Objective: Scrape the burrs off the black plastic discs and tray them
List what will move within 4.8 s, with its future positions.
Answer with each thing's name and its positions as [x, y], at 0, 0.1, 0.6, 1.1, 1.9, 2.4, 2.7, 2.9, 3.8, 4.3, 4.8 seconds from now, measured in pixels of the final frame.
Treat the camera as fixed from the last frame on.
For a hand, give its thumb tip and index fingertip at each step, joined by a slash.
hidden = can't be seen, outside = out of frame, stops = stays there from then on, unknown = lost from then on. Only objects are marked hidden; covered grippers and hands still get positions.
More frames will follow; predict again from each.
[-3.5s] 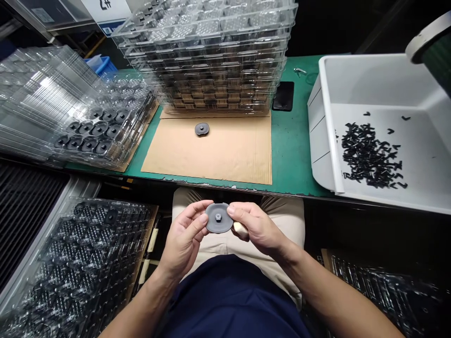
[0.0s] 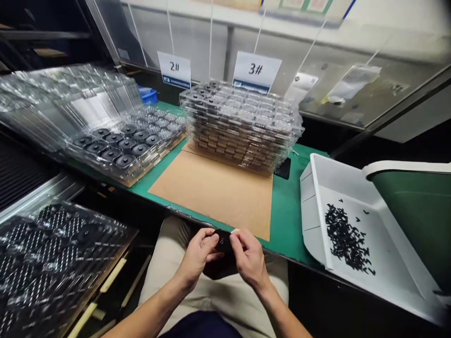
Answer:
black plastic disc: [221, 242] [220, 246] [201, 257] [199, 264] [200, 260] [201, 266] [204, 270] [209, 276] [206, 283] [202, 281] [201, 276]
cream scraper tool: [235, 232] [233, 233] [226, 237] [222, 255] [222, 263] [223, 279] [225, 264] [226, 264] [211, 271] [205, 264] [203, 259]
left hand: [221, 236]/[220, 235] [216, 253]/[215, 231] [196, 276]/[200, 238] [188, 257]/[201, 240] [194, 261]/[200, 241] [196, 256]/[207, 245] [199, 255]/[212, 249] [205, 259]/[220, 261] [207, 254]/[218, 273] [205, 250]/[215, 269] [199, 248]/[211, 256]
right hand: [231, 235]/[229, 246] [228, 235]/[227, 250] [225, 241]/[224, 224] [219, 268]/[215, 272] [221, 276]/[219, 283] [226, 277]/[229, 291] [226, 275]/[229, 281] [227, 275]/[228, 279] [219, 275]/[216, 272] [212, 272]/[213, 271] [213, 265]/[211, 264]

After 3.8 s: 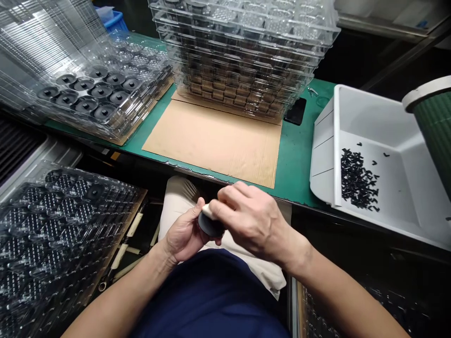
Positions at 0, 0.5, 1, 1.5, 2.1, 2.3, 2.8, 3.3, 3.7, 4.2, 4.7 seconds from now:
black plastic disc: [209, 223] [205, 221] [202, 217] [191, 194] [189, 215] [193, 196] [192, 196] [205, 203] [206, 204] [218, 206] [218, 191]
cream scraper tool: [209, 210] [203, 206] [201, 202] [205, 199] [180, 213] [206, 204] [208, 192] [223, 163] [245, 160] stops
left hand: [205, 198]/[218, 213] [203, 195]/[214, 210] [197, 194]/[211, 200] [183, 197]/[186, 174] [184, 193]/[202, 198] [190, 204]/[190, 179] [188, 206]/[186, 176] [198, 204]/[204, 178] [212, 191]/[215, 190] [226, 187]/[229, 193] [219, 184]/[217, 182]
right hand: [217, 213]/[215, 212] [211, 212]/[212, 211] [211, 207]/[210, 206] [205, 204]/[213, 213] [197, 211]/[191, 207] [204, 201]/[219, 214] [212, 196]/[223, 206] [224, 166]/[226, 170] [244, 162]/[247, 166] stops

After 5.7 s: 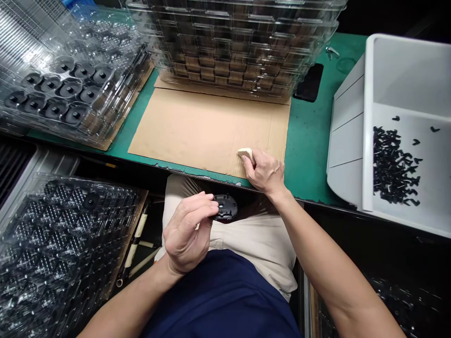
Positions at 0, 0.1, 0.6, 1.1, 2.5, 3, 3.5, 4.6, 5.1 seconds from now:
black plastic disc: [224, 207] [224, 206] [222, 204] [222, 204] [222, 204] [222, 204] [218, 200] [214, 192] [207, 177]
left hand: [210, 211]/[220, 211] [209, 211]/[219, 208] [211, 210]/[217, 202] [215, 209]/[219, 201] [215, 209]/[219, 200] [216, 208]/[218, 200] [212, 204]/[214, 195] [209, 197]/[209, 187] [204, 180]/[204, 172]

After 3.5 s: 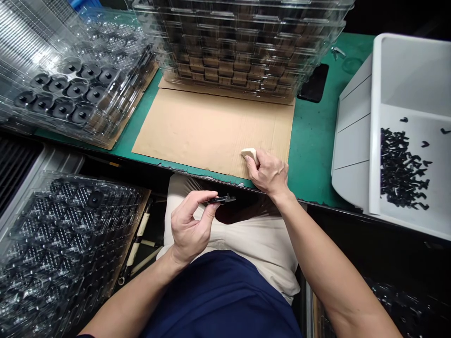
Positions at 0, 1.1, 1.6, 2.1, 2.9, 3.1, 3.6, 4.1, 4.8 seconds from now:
black plastic disc: [221, 200] [217, 192] [210, 177] [213, 173] [219, 155] stops
left hand: [215, 204]/[217, 195] [212, 197]/[213, 187] [207, 180]/[207, 173] [209, 174]/[211, 168] [214, 154]/[213, 148] [215, 159]/[214, 149] stops

